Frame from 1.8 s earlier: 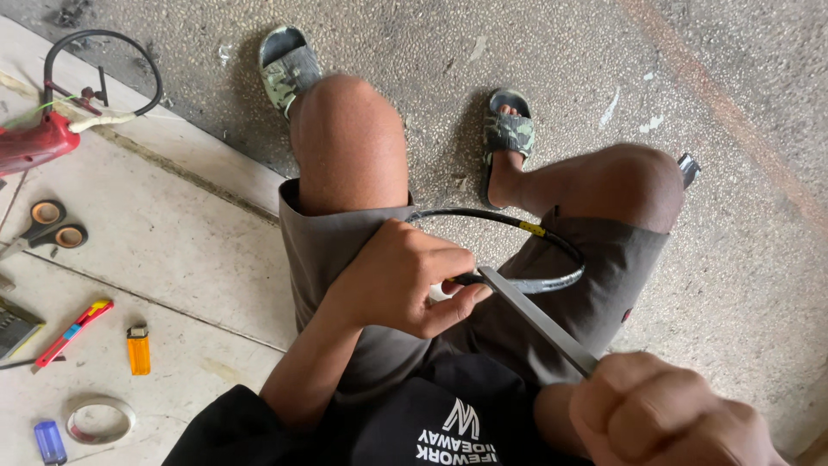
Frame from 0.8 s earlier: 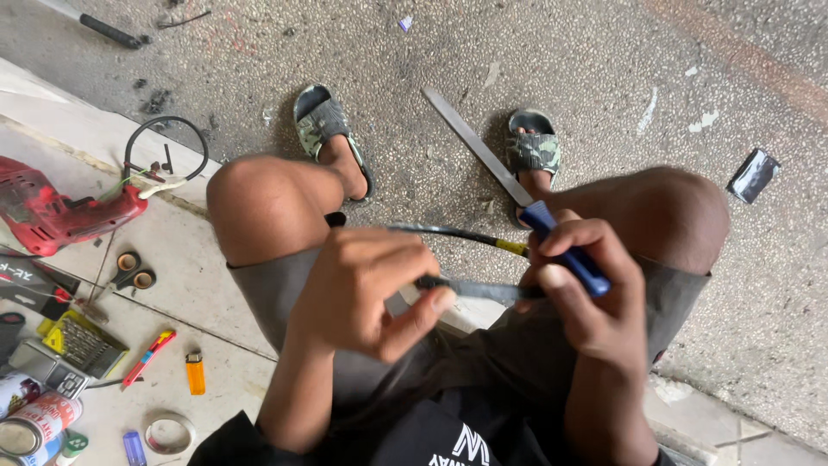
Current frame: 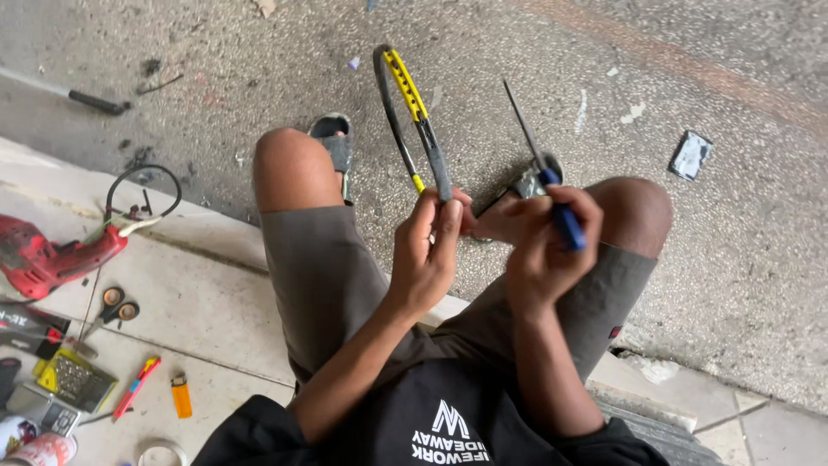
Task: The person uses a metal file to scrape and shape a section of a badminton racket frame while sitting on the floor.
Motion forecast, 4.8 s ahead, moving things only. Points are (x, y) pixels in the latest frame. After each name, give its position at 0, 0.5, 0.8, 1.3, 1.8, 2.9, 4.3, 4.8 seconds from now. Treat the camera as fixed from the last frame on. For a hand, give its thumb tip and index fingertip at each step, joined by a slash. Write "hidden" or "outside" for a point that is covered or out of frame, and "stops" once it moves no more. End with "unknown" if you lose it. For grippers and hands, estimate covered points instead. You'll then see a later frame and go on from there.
black and yellow badminton racket frame: (427, 140) (534, 252) (443, 237) (419, 214) (402, 208) (394, 211) stops
metal file with blue handle: (543, 168) (772, 260) (591, 293) (491, 261) (451, 246) (413, 237) (398, 247) (395, 241)
left hand: (456, 207)/(468, 203) (487, 261)/(497, 248) (448, 272)/(457, 261) (429, 263)/(413, 263) (421, 263)/(391, 266) (430, 264)/(402, 263) stops
right hand: (549, 197)/(556, 191) outside outside/(690, 401) (550, 353)/(559, 345) (499, 319)/(511, 310) (470, 323)/(470, 304) (421, 309)/(448, 306) (444, 317)/(446, 299)

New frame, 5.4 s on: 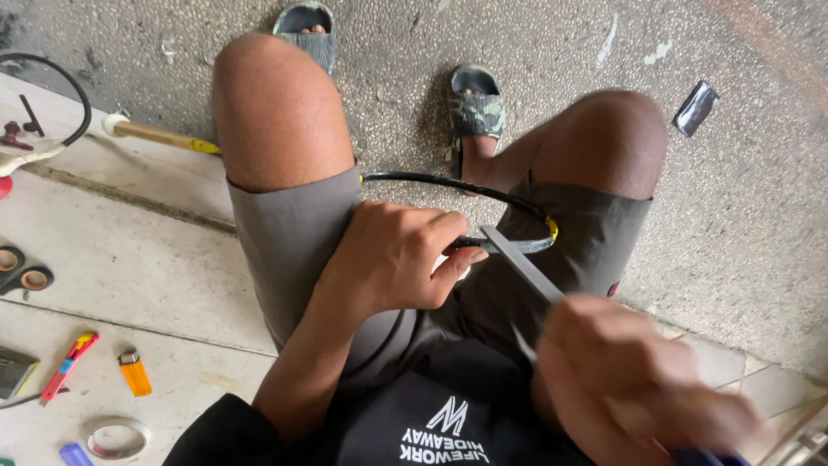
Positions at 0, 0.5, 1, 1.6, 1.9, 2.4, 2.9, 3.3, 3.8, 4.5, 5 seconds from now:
black and yellow badminton racket frame: (430, 179) (435, 184) (450, 180) (452, 179) (451, 179) (443, 181) (429, 180) stops
metal file with blue handle: (550, 293) (581, 292) (581, 275) (614, 276) (616, 281) (589, 282) (518, 258) (527, 269) (519, 259) (511, 257) (553, 292)
right hand: (588, 393)/(646, 417) (714, 445)/(702, 417) outside/(676, 379) (824, 457)/(724, 380) (797, 445)/(720, 390) (703, 428)/(693, 391) (681, 442)/(630, 372) (618, 406)/(614, 371) (693, 448)/(619, 357) (675, 432)/(601, 359) (670, 430)/(648, 414)

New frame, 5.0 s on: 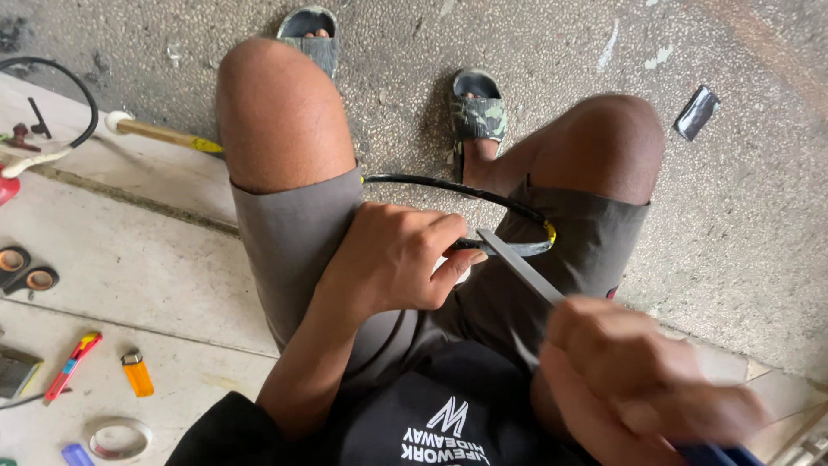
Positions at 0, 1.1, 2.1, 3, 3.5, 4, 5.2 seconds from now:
black and yellow badminton racket frame: (430, 181) (440, 186) (450, 187) (432, 187) (431, 188) (440, 186) (457, 189)
metal file with blue handle: (551, 295) (578, 274) (617, 295) (550, 287) (524, 272) (598, 311) (646, 301)
right hand: (666, 431)/(645, 416) (770, 442)/(672, 364) outside/(721, 404) outside/(634, 391) (702, 462)/(620, 376) outside/(711, 433) outside/(750, 408)

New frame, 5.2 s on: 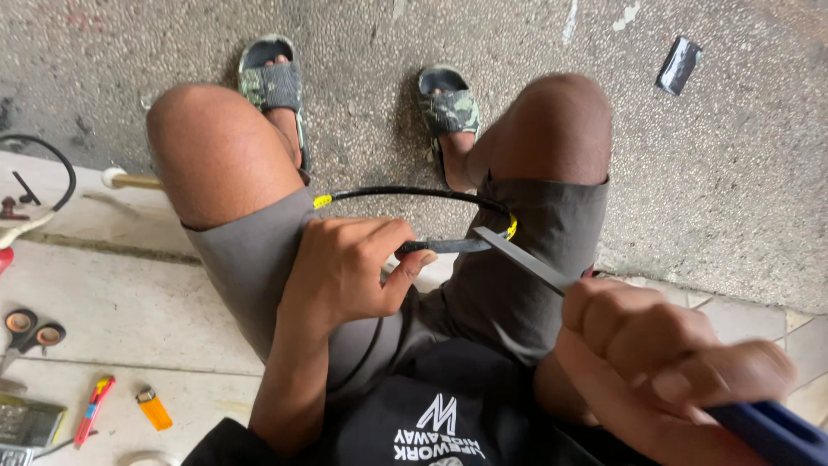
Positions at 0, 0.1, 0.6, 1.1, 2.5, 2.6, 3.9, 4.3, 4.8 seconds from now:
black and yellow badminton racket frame: (401, 190) (398, 191) (388, 190) (379, 188) (402, 189) (409, 191) outside outside (34, 373)
metal file with blue handle: (559, 282) (534, 270) (518, 289) (433, 253) (678, 258) (724, 229) (723, 224) (344, 335) (257, 297)
left hand: (427, 250)/(394, 254) (428, 248)/(395, 252) (427, 250)/(393, 254) (435, 249)/(400, 251) (434, 245)/(400, 251) (444, 245)/(410, 249) outside (146, 393)/(134, 403) (140, 322)/(142, 339)
right hand: (764, 458)/(666, 378) (728, 443)/(631, 360) (593, 385)/(628, 394) (564, 388)/(520, 339) (742, 350)/(764, 302) (813, 340)/(808, 284) (730, 321)/(636, 254) (409, 396)/(353, 322) (313, 323)/(272, 304)

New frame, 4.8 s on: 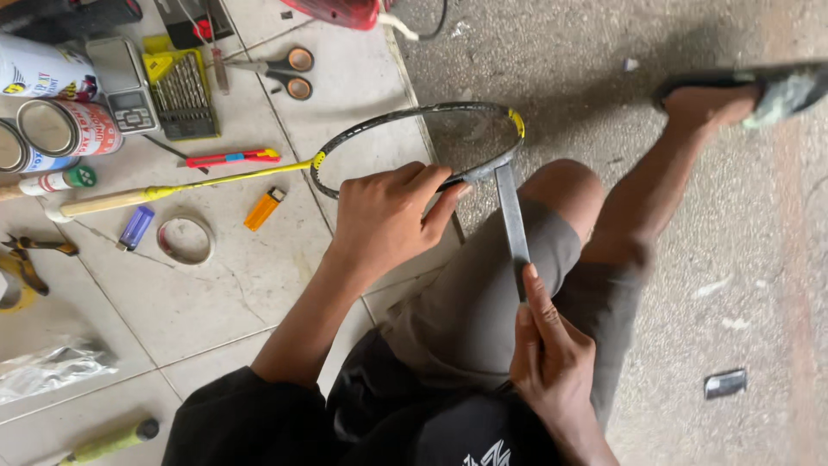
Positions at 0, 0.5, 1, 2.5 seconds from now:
black and yellow badminton racket frame: (362, 126) (358, 82) (351, 80) (345, 72)
metal file with blue handle: (519, 252) (485, 196) (494, 123) (533, 173)
left hand: (460, 184)/(436, 189) (449, 147)/(441, 139) (451, 156)/(447, 150) (456, 170)/(458, 170)
right hand: (529, 308)/(533, 270) (504, 242)/(498, 211) (508, 183)/(510, 144) (553, 216)/(546, 183)

